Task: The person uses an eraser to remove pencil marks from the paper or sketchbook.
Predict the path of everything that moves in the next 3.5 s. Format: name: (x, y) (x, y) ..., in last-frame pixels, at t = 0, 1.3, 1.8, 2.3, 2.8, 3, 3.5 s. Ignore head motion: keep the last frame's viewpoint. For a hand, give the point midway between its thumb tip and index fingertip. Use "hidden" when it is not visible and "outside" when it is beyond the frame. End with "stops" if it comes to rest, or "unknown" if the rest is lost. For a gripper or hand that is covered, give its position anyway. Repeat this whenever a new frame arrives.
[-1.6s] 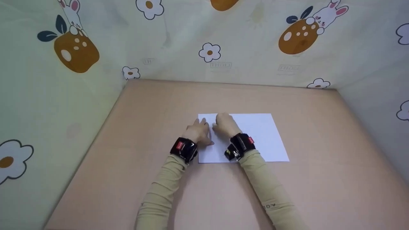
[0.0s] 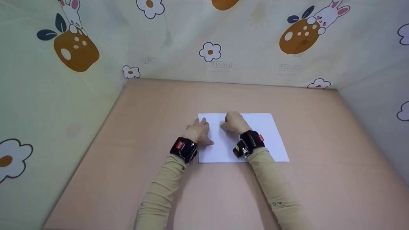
small eraser: hidden (225, 124) (228, 122) (219, 123) (217, 124) (225, 120) (223, 120)

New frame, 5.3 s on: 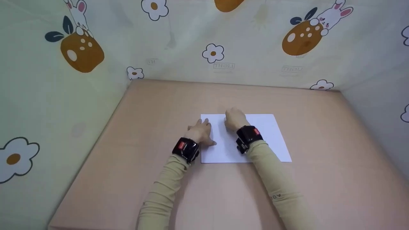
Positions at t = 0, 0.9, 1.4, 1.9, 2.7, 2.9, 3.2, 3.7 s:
small eraser: (226, 119) (217, 120) (215, 121) (214, 123) (215, 126) (219, 117) (215, 123) hidden
right hand: (225, 122) (217, 122) (215, 123) (213, 123) (216, 127) (218, 124) (215, 127) unknown

